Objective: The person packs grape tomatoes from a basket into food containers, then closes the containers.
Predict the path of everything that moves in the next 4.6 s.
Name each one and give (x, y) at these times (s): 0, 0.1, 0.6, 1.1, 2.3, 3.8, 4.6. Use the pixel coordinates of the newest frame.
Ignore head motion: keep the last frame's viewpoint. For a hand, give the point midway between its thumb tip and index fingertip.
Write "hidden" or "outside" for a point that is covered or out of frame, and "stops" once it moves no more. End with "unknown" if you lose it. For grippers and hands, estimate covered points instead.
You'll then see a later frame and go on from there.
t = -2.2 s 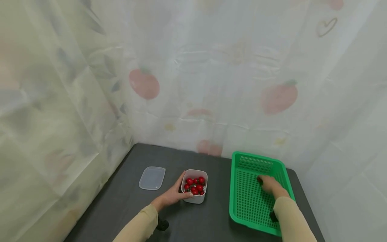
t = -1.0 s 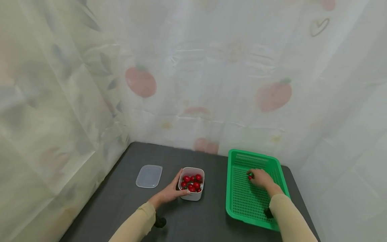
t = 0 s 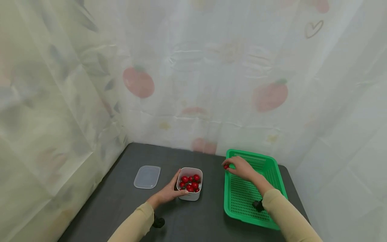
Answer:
red grape tomato: (226, 166) (223, 166) (205, 169) (195, 173) hidden hidden hidden
right hand: (220, 169) (217, 169) (200, 171) (189, 175) (176, 174) (153, 181) (153, 181)

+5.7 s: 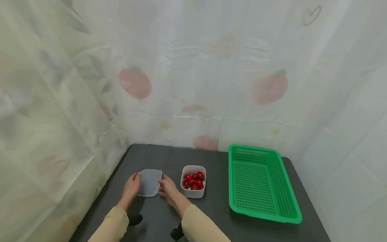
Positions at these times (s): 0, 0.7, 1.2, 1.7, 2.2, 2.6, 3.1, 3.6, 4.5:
translucent square plastic lid: (149, 183) (164, 160) (187, 157) (193, 163) (193, 171) (193, 175) stops
left hand: (132, 173) (145, 157) (169, 157) (176, 164) (177, 178) (177, 183) (178, 185) (177, 180) (178, 179)
right hand: (156, 179) (170, 161) (192, 160) (199, 165) (198, 175) (198, 182) (198, 185) (200, 180) (199, 179)

